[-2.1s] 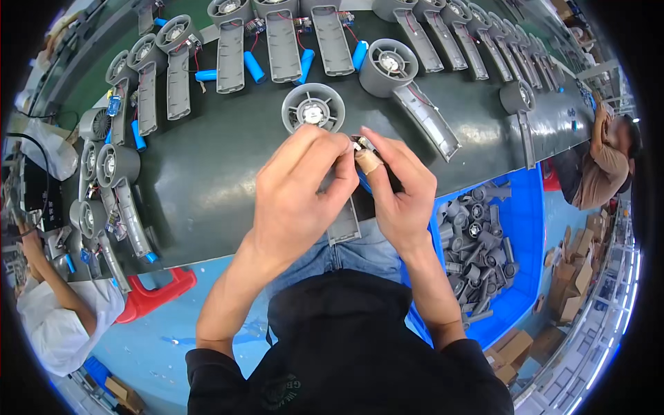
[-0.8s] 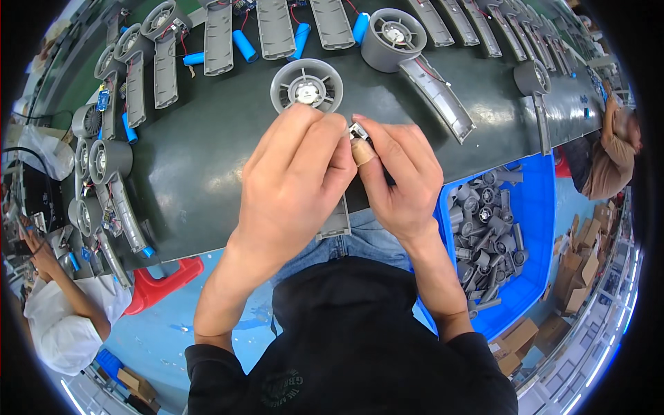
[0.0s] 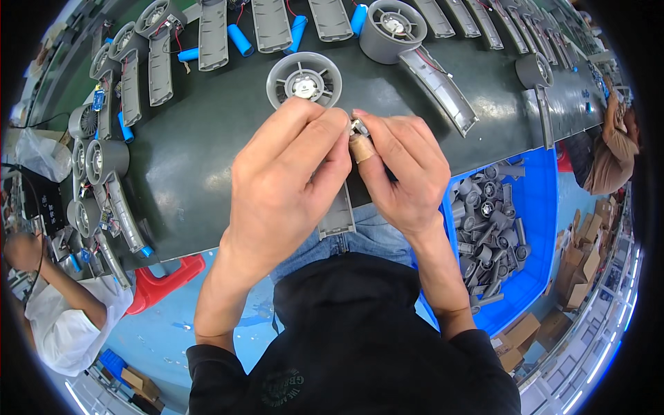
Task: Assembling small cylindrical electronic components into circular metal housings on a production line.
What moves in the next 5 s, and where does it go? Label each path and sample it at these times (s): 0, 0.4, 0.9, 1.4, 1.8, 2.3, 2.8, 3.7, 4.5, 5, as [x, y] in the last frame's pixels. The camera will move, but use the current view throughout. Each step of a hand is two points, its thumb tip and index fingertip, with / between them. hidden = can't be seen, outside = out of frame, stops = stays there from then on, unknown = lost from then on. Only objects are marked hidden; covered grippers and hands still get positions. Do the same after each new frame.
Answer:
right hand: [359, 137]/[360, 114] [360, 139]/[361, 116] [352, 141]/[362, 115] [357, 140]/[360, 120] [358, 140]/[362, 119] [359, 142]/[363, 119] [358, 144]/[364, 122] [356, 149]/[364, 124] [360, 145]/[363, 124] [355, 150]/[362, 127]

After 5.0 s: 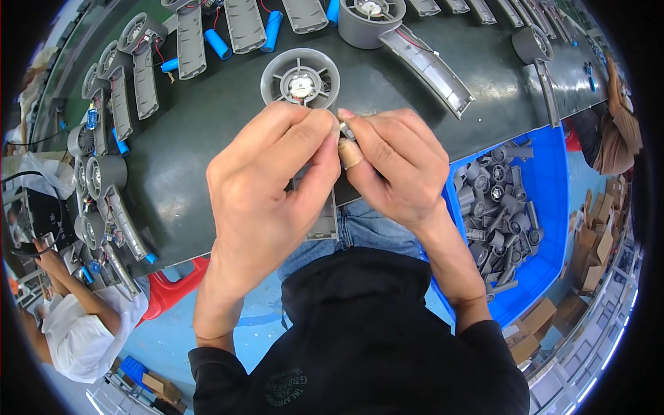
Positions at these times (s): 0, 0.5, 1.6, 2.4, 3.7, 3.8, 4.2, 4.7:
gray handheld fan housing: [302, 94] [302, 94] [361, 61] outside outside stops
small circuit board with blue battery: [347, 132] [350, 126] [463, 127] hidden outside stops
gray handheld fan housing: hidden hidden hidden hidden outside hidden [365, 52] [287, 100]
right hand: [344, 143]/[346, 118] [353, 142]/[348, 117] [451, 153]/[480, 84] unknown

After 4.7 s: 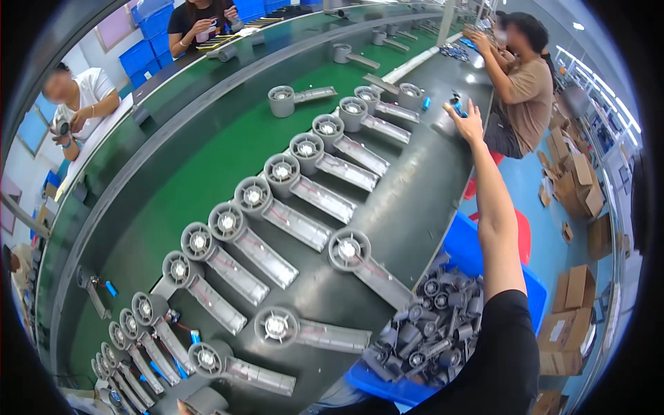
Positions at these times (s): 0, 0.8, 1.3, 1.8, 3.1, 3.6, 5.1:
gray handheld fan housing: [210, 403] [233, 406] [234, 409] [218, 402] stops
small circuit board with blue battery: hidden [442, 118] [442, 118] [442, 118] [314, 314] [328, 324] [313, 319]
small circuit board with blue battery: [456, 107] [433, 164] [395, 250] [400, 235] stops
small circuit board with blue battery: [463, 113] [440, 170] [406, 235] [412, 244] stops
left hand: [209, 412]/[178, 401] [227, 401]/[192, 389] [234, 401]/[200, 384] outside/[223, 413] [247, 405]/[241, 405] stops
right hand: [444, 106]/[470, 97] [423, 166]/[426, 155] [390, 223]/[376, 201] [435, 233]/[426, 203] [271, 401]/[249, 388] [267, 408]/[247, 396] [262, 398]/[248, 392]

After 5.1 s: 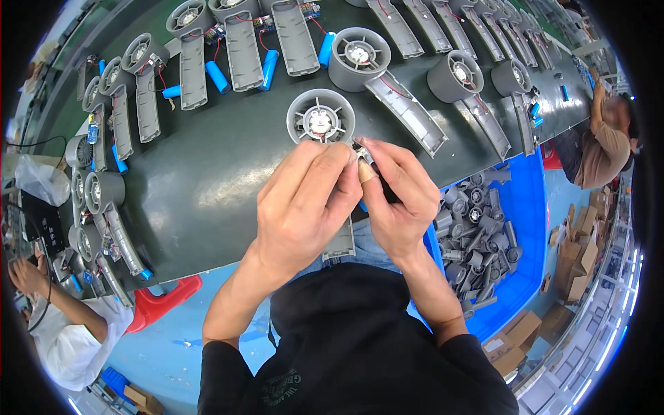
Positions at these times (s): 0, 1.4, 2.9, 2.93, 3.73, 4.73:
gray handheld fan housing: [323, 131] [323, 131] [323, 131] [323, 131] [323, 131] outside
small circuit board with blue battery: [363, 156] [358, 155] [352, 161] [351, 161] [356, 169] outside
left hand: [345, 166]/[346, 154] [342, 168]/[345, 151] [337, 170]/[343, 155] [337, 170]/[343, 155] [334, 145]/[321, 80] outside
right hand: [359, 168]/[364, 140] [359, 164]/[363, 142] [353, 169]/[358, 151] [354, 170]/[358, 151] [363, 168]/[367, 142] outside

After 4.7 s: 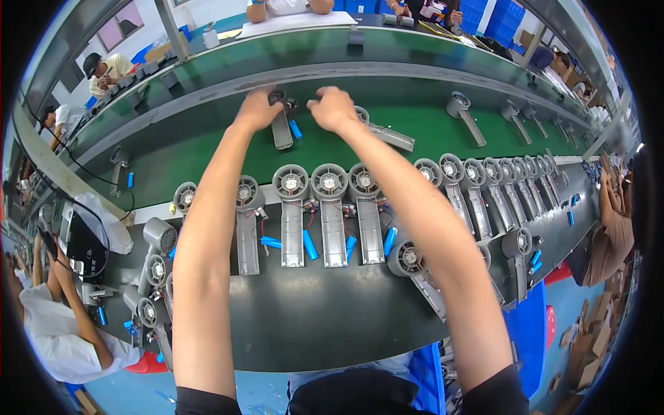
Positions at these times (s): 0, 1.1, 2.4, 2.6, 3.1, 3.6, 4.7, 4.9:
gray handheld fan housing: [279, 116] [230, 126] [230, 126] [230, 126] [230, 126] [230, 126] hidden hidden
gray handheld fan housing: [373, 130] [330, 313] [345, 289] stops
small circuit board with blue battery: [536, 255] [536, 255] [373, 303] [376, 302] [376, 301] [370, 303] stops
left hand: [282, 103]/[276, 89] [321, 318]/[351, 284] [344, 322]/[351, 316] [347, 314]/[350, 305] [350, 315]/[351, 308] [351, 316]/[354, 313] [358, 317]/[362, 315] [358, 317]/[360, 315]
right hand: [309, 101]/[318, 95] [543, 232]/[545, 224] [385, 315]/[380, 297] [384, 312]/[382, 293] [378, 314]/[384, 293] [372, 315]/[377, 296] stops

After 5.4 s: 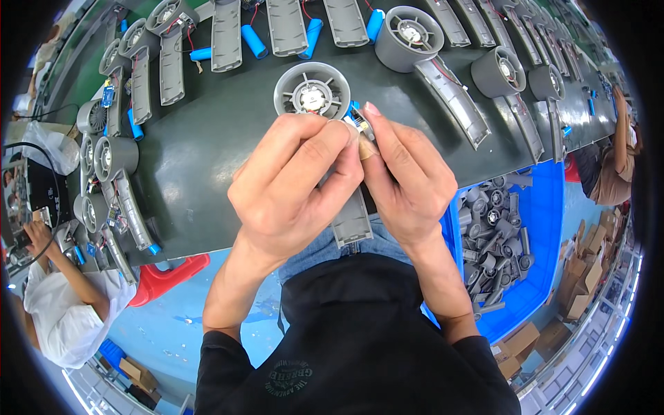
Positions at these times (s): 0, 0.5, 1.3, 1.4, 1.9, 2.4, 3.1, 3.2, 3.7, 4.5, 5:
gray handheld fan housing: [316, 105] [316, 105] [316, 105] [316, 105] [316, 105] [316, 105] [316, 105] [316, 105] outside outside outside
gray handheld fan housing: hidden hidden hidden hidden hidden hidden hidden hidden hidden outside [252, 84]
small circuit board with blue battery: [359, 120] [359, 121] [358, 122] [358, 123] [357, 123] [356, 125] [357, 126] [357, 128] hidden outside outside
right hand: [357, 143]/[367, 107] [358, 145]/[366, 112] [363, 146]/[366, 119] [363, 146]/[367, 117] [358, 148]/[368, 117] [362, 146]/[367, 121] [365, 145]/[369, 116] [369, 147]/[372, 118] unknown

